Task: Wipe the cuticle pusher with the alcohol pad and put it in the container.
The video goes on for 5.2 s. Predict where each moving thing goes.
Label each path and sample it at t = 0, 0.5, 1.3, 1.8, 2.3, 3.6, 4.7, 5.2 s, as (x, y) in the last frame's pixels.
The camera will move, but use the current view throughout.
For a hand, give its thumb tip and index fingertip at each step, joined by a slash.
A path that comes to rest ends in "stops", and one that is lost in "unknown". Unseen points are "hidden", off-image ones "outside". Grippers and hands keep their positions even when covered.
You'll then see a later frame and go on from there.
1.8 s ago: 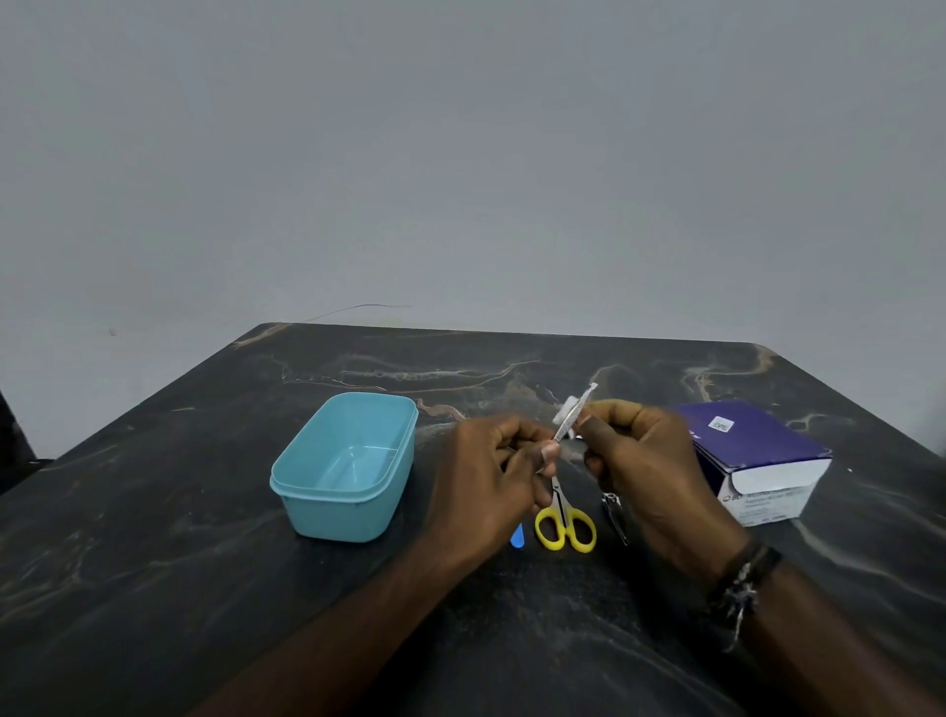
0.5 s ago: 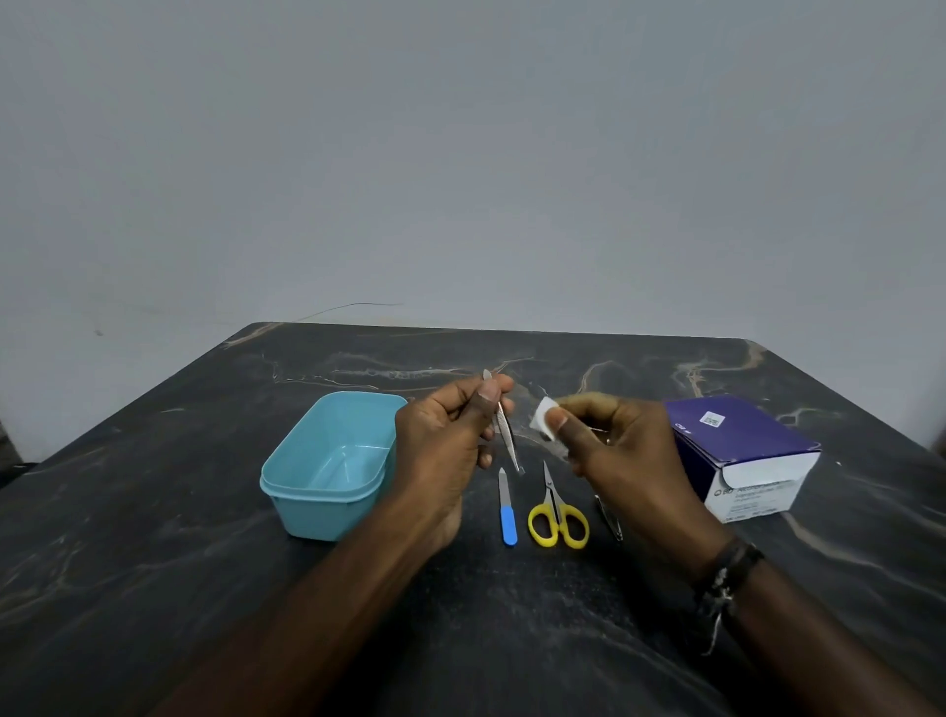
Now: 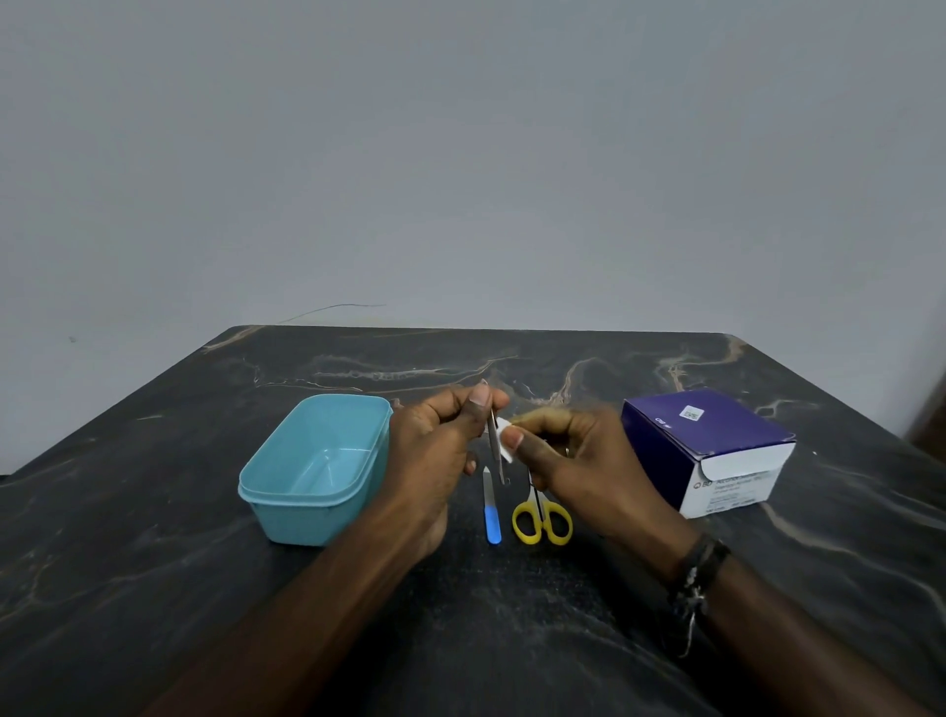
silver metal tweezers: (494, 436) (487, 438) (495, 443) (492, 447) (474, 423) (483, 426) (469, 381) (504, 414)
white alcohol pad: (506, 439) (490, 473) (502, 451) (500, 460) (491, 476) (493, 463) (492, 470) (535, 398)
left hand: (486, 388)/(509, 398) (484, 386)/(507, 398) (495, 393)/(517, 408) (494, 397)/(515, 409) (467, 370)/(477, 375) (479, 381)/(491, 388) (469, 369)/(484, 384) (506, 408)/(509, 410)
right hand: (503, 428)/(497, 438) (487, 456)/(482, 473) (499, 438)/(490, 455) (496, 446)/(491, 463) (489, 461)/(486, 482) (491, 452)/(479, 471) (491, 457)/(490, 480) (546, 392)/(533, 400)

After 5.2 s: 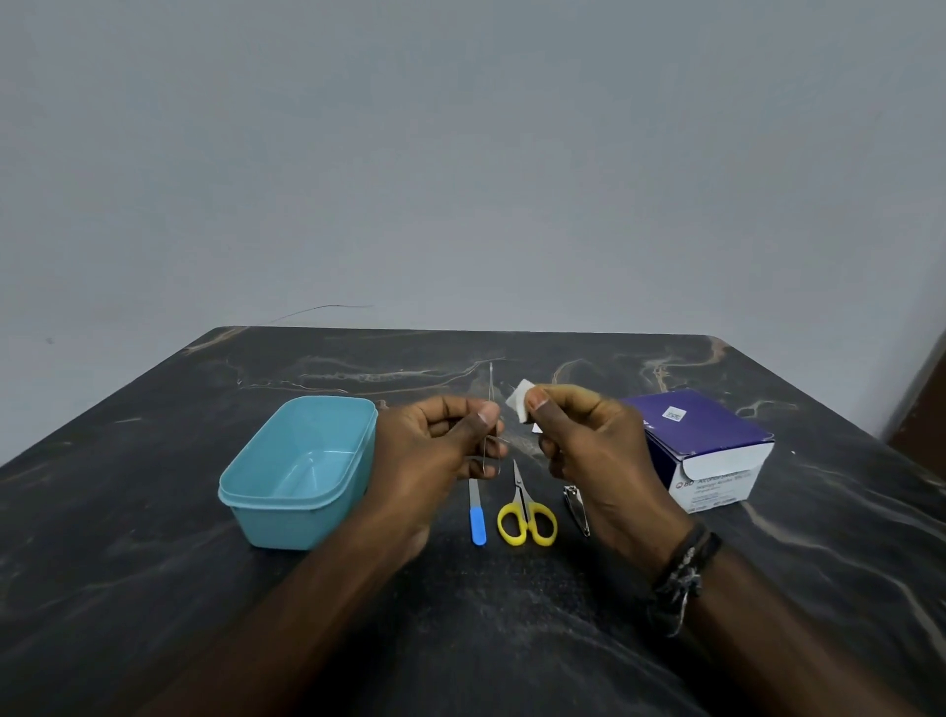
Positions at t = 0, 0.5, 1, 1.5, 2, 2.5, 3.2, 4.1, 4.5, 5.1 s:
silver metal tweezers: (489, 415) (509, 430) (519, 433) (519, 438) (512, 429) (509, 430) (523, 432) (457, 397) (479, 406) (478, 403)
white alcohol pad: (520, 399) (512, 410) (520, 411) (524, 407) (506, 417) (507, 420) (535, 401) (488, 442) (487, 440) (484, 450)
left hand: (491, 410)/(495, 411) (513, 427)/(505, 429) (535, 450)/(514, 426) (528, 449)/(515, 448) (511, 439)/(508, 440) (512, 441)/(508, 440) (527, 445)/(517, 438) (452, 392)/(456, 391) (473, 393)/(473, 388) (472, 396)/(480, 385)
right hand: (531, 394)/(519, 401) (522, 401)/(509, 404) (523, 401)/(512, 414) (525, 394)/(517, 409) (515, 409)/(502, 420) (512, 413)/(499, 427) (536, 389)/(526, 403) (490, 425)/(488, 443) (490, 425)/(483, 432) (483, 437)/(478, 445)

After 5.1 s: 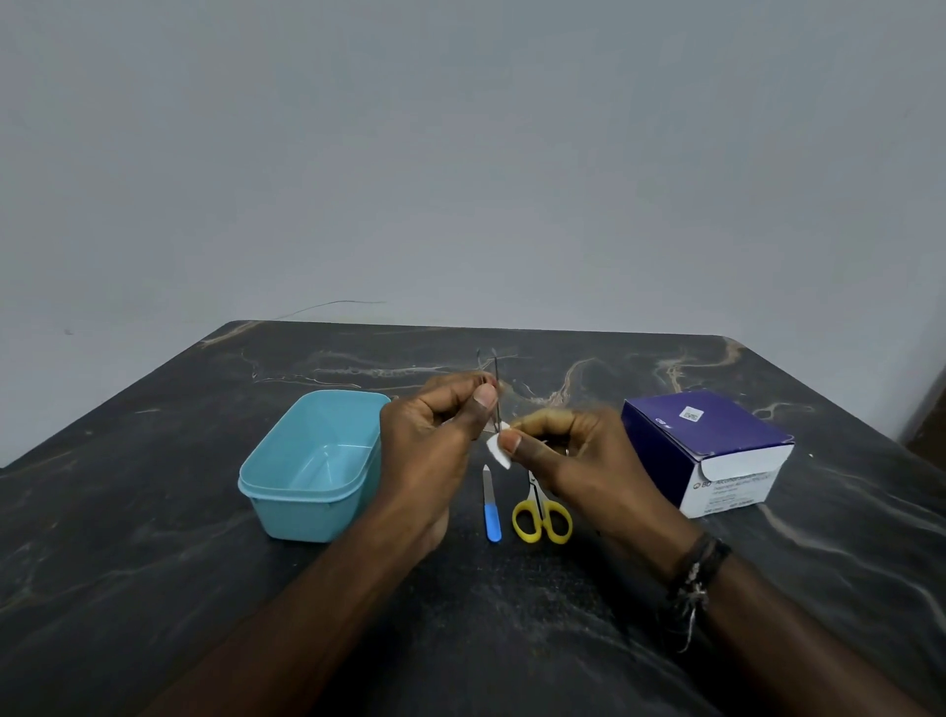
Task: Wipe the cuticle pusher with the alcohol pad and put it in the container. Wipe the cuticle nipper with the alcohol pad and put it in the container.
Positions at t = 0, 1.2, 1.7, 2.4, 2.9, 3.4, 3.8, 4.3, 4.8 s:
silver metal tweezers: (495, 399) (502, 395) (350, 383) (349, 438) (348, 471) stops
white alcohol pad: (501, 446) (503, 451) (515, 412) (520, 416) (545, 398) (544, 399) (553, 386) (515, 352) (507, 375)
blue-handled metal nail file: (489, 503) (489, 503) (489, 503) (489, 503) (504, 514) (501, 484) (523, 383) (488, 365) (502, 374)
left hand: (489, 393)/(498, 381) (502, 385)/(530, 391) (366, 349)/(349, 378) (365, 427)/(337, 409) (516, 493)/(486, 471) (497, 480)/(478, 466) (518, 394)/(518, 400) (492, 380)/(490, 379) (505, 390)/(499, 390)
right hand: (500, 433)/(495, 442) (507, 442)/(498, 456) (521, 402)/(511, 415) (525, 403)/(516, 417) (551, 382)/(544, 403) (551, 383)/(542, 399) (560, 374)/(549, 385) (523, 343)/(512, 355) (512, 372)/(500, 381)

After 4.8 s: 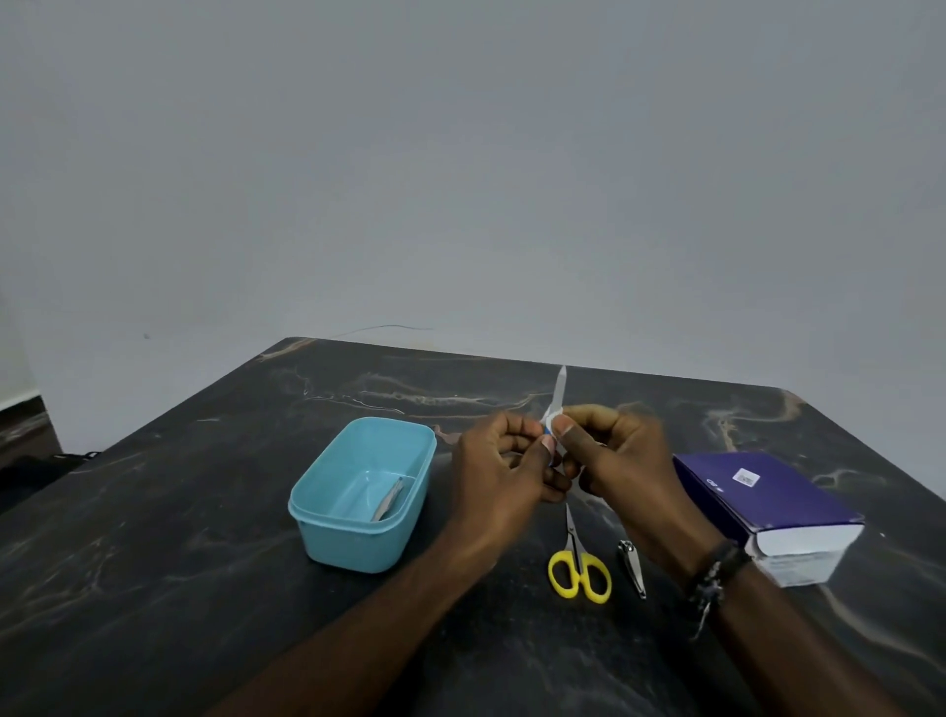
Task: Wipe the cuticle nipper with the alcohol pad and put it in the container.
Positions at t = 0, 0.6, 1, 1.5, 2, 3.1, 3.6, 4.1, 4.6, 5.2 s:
white alcohol pad: (553, 420) (567, 416) (579, 405) (577, 417) (570, 418) (539, 455) (565, 428) (568, 424) (560, 437) (557, 444)
blue-handled metal nail file: (550, 423) (566, 431) (573, 437) (573, 437) (567, 429) (524, 411) (526, 415) (553, 433) (557, 438) (559, 446)
left hand: (550, 435)/(543, 434) (564, 454)/(564, 446) (572, 461)/(568, 452) (569, 461)/(567, 451) (561, 453)/(561, 443) (524, 404)/(524, 410) (527, 404)/(535, 412) (553, 449)/(559, 418) (556, 455)/(549, 404) (564, 456)/(544, 401)
right hand: (557, 418)/(544, 425) (569, 408)/(558, 416) (584, 399)/(572, 403) (580, 407)/(567, 417) (577, 407)/(565, 418) (537, 441)/(535, 472) (574, 413)/(558, 428) (576, 409)/(560, 419) (569, 419)/(548, 428) (563, 427)/(546, 445)

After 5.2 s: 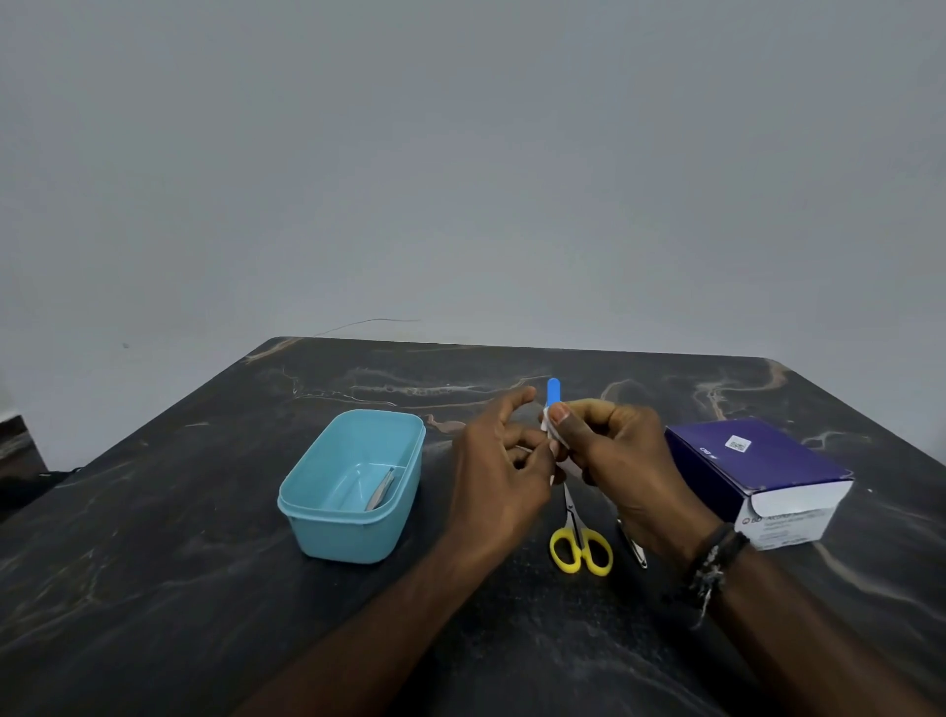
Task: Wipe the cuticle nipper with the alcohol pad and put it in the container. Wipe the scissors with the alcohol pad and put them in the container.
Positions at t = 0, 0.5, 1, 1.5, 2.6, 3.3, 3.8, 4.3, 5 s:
white alcohol pad: (551, 423) (553, 423) (552, 426) (601, 379) (582, 391) (594, 380) (586, 385) stops
blue-handled metal nail file: (553, 424) (555, 424) (553, 426) (574, 420) (346, 491) stops
yellow-handled scissors: (576, 531) (576, 531) (576, 531) (576, 531) (576, 531) (591, 535) (544, 421) (521, 405) (551, 432)
left hand: (558, 434)/(536, 381) (558, 435)/(539, 385) (556, 434)/(540, 390) (565, 437)/(577, 410) (362, 442)/(364, 429) (609, 543)/(567, 530) (549, 423)/(535, 420) (530, 423)/(532, 414) (588, 460)/(547, 444)
right hand: (556, 405)/(540, 424) (558, 404)/(545, 429) (556, 408)/(546, 435) (606, 364)/(591, 382) (593, 374)/(577, 394) (599, 367)/(592, 375) (591, 375)/(587, 377) stops

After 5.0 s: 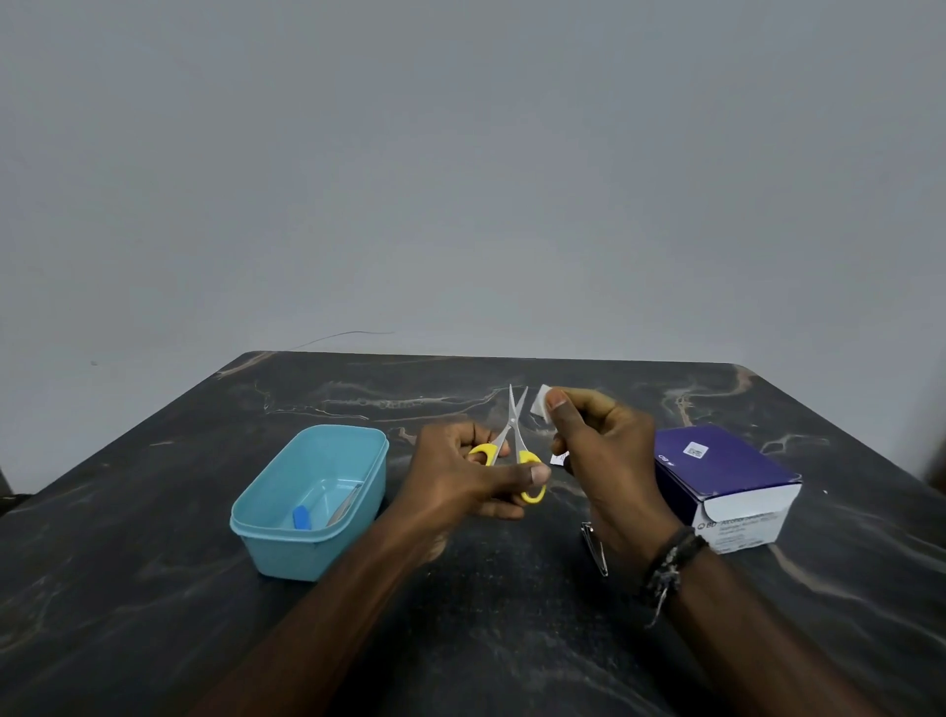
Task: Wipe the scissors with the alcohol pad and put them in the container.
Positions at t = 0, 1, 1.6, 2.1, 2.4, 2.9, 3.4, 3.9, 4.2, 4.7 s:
white alcohol pad: (542, 402) (536, 400) (533, 410) (539, 407) (536, 410) (530, 405) (535, 403) (532, 405) (528, 407) (526, 414)
left hand: (547, 470)/(510, 456) (555, 465)/(505, 476) (564, 478)/(512, 480) (561, 473)/(509, 479) (561, 473)/(515, 480) (562, 473)/(513, 480) (560, 462)/(510, 478) (561, 465)/(513, 477) (564, 474)/(518, 486) (568, 481)/(514, 484)
right hand: (553, 392)/(545, 393) (548, 399)/(534, 396) (543, 403)/(533, 407) (540, 401)/(533, 406) (531, 411)/(533, 409) (529, 409)/(534, 404) (547, 406)/(537, 404) (547, 410)/(533, 409) (544, 409)/(532, 412) (528, 414)/(518, 416)

